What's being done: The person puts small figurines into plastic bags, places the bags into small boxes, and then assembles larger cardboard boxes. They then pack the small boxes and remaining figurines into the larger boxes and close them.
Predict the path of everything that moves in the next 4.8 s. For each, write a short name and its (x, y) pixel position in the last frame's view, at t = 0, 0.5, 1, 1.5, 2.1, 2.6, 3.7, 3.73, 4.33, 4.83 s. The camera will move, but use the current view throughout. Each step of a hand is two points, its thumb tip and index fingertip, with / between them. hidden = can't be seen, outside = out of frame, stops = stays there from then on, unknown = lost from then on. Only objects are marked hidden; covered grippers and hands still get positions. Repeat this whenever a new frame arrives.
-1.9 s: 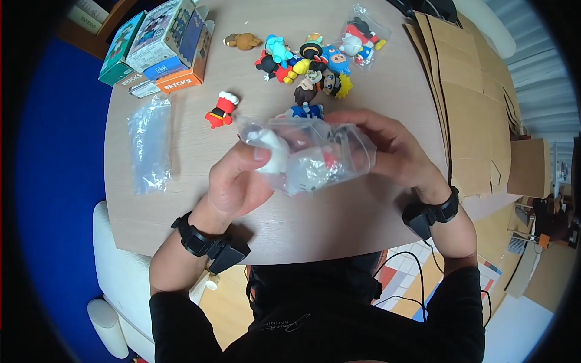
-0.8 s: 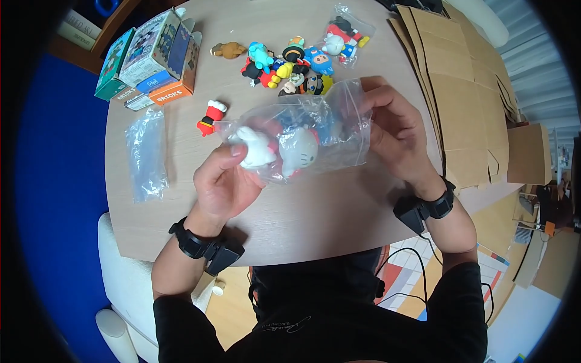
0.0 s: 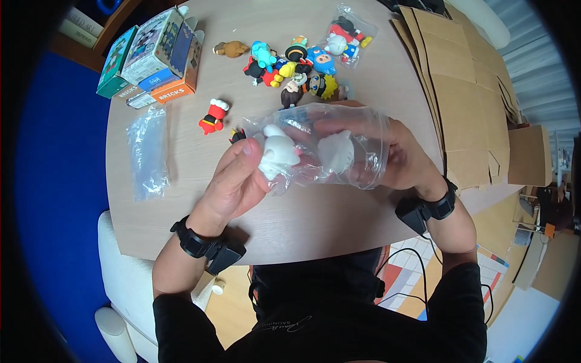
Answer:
clear plastic zip bag: (313, 147) (250, 116) (273, 111) (313, 142) (309, 157) (300, 164) (293, 130) (292, 132) (310, 124) (138, 150)
grey-white cat figurine: (336, 152) (380, 78) (306, 96) stops
white and pink kitty figurine: (278, 152) (197, 136) (217, 130) (268, 147) (289, 158) (315, 170) hidden hidden (229, 96) (229, 96)
left hand: (241, 140)/(294, 135) (182, 113)/(213, 103) (194, 117)/(232, 101) (230, 124)/(279, 106) (228, 134)/(272, 107) (213, 128)/(266, 102) (195, 115)/(236, 79) (201, 117)/(241, 82) (254, 121)/(262, 115) (108, 176)/(102, 157)
right hand: (343, 173)/(324, 132) (383, 93)/(373, 66) (370, 115)/(359, 97) (346, 146)/(328, 122) (333, 174)/(315, 127) (332, 191)/(310, 144) (352, 130)/(332, 93) (351, 130)/(332, 95) (365, 97)/(356, 76) (375, 84)/(362, 66)

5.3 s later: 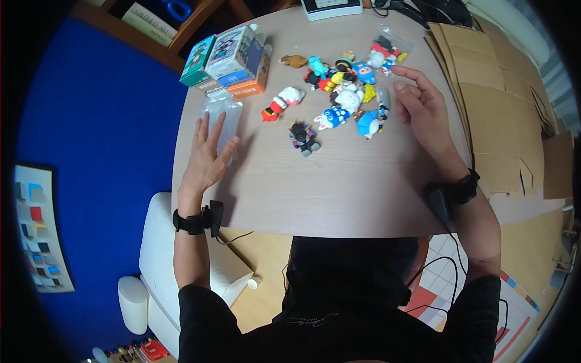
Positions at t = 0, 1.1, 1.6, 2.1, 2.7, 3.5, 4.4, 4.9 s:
clear plastic zip bag: (221, 123) (225, 135) stops
clear plastic zip bag: (387, 51) hidden hidden (392, 61) (413, 64) (364, 102) (319, 114) (329, 115)
Mickey Mouse figurine: (389, 47) hidden hidden (400, 61) (425, 66) (380, 100) (327, 114) (342, 114)
red toy sneaker: (380, 50) hidden hidden (388, 59) (413, 58) (362, 101) (307, 113) (322, 116)
Hello Kitty figurine in blue: (379, 62) hidden hidden (377, 67) (397, 58) (346, 113) (287, 121) (304, 128)

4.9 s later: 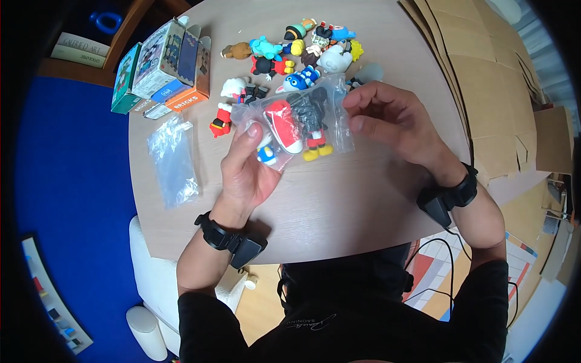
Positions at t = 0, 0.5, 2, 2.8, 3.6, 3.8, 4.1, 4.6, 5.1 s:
clear plastic zip bag: (295, 125) (303, 127) (310, 133) (316, 138) (332, 167) (336, 166) (337, 160) (334, 170) (333, 157)
Mickey Mouse figurine: (313, 123) (322, 126) (324, 133) (328, 140) (330, 179) (333, 180) (337, 175) (334, 185) (333, 159)
red toy sneaker: (285, 126) (297, 135) (299, 141) (307, 147) hidden hidden hidden hidden hidden
Hello Kitty figurine in blue: (264, 147) (276, 156) (279, 157) (285, 157) hidden hidden hidden hidden (309, 179)
left hand: (251, 122)/(272, 98) (278, 128)/(274, 120) (273, 124)/(272, 120) (287, 129)/(278, 107) (327, 169)/(328, 166) (335, 153)/(336, 157) (339, 143)/(338, 151) (329, 154)/(326, 164) (313, 146)/(313, 156)
right hand: (354, 125)/(346, 109) (359, 115)/(358, 111) (360, 123)/(350, 112) (363, 133)/(355, 131) (342, 166)/(336, 167) (341, 164)/(337, 165) (345, 160)/(344, 158) (344, 175)/(342, 173) (370, 136)/(375, 131)

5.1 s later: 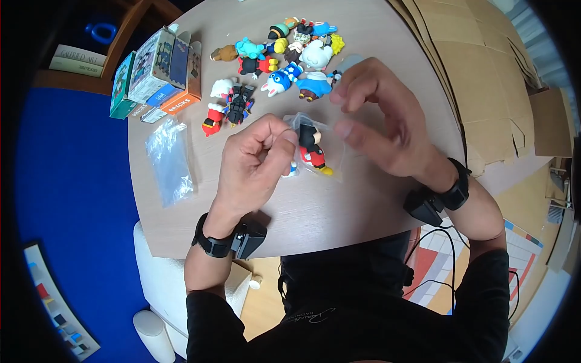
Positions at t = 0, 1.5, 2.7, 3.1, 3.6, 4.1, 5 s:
clear plastic zip bag: (313, 147) (313, 155) (320, 136) (316, 132) (298, 115) (308, 147) (283, 130)
Mickey Mouse figurine: (313, 148) (310, 154) (329, 55) (313, 52) (322, 86) stops
red toy sneaker: hidden (304, 177) (295, 163) (289, 163) (279, 145) (294, 158) (325, 107)
Hello Kitty figurine in blue: (290, 169) (286, 194) (294, 188) (289, 183) (276, 170) (278, 185) (256, 163)
left hand: (293, 136)/(293, 147) (304, 174)/(318, 153) (291, 177)/(316, 138) (285, 173)/(311, 130) (271, 156)/(292, 120) (288, 161)/(295, 108) (244, 128)/(253, 82)
right hand: (344, 122)/(349, 117) (333, 156)/(310, 133) (364, 61)/(355, 31) (362, 74)/(358, 20) (350, 98)/(336, 75) (349, 133)/(320, 126) (338, 119)/(347, 104)

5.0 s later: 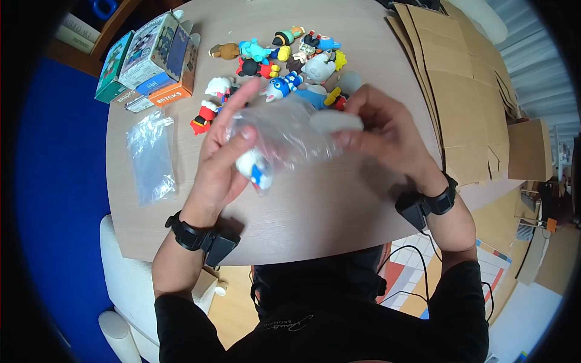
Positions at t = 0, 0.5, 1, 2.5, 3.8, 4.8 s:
clear plastic zip bag: (286, 138) (311, 149) (306, 143) (283, 139) (303, 143) (275, 98)
red toy sneaker: (336, 123) (359, 90) (359, 90) (359, 90) (359, 90) hidden
Hello Kitty figurine in blue: (254, 169) (291, 190) (286, 182) (274, 155) (306, 150) (342, 59)
left hand: (250, 131)/(260, 86) (269, 202)/(289, 102) (258, 199)/(290, 102) (210, 129)/(223, 111) (264, 133)/(280, 134) (203, 107)/(234, 100)
right hand: (342, 134)/(350, 122) (380, 74)/(378, 59) (362, 98)/(345, 92) (327, 160)/(304, 130) (326, 165)/(315, 131) (365, 104)/(356, 68)

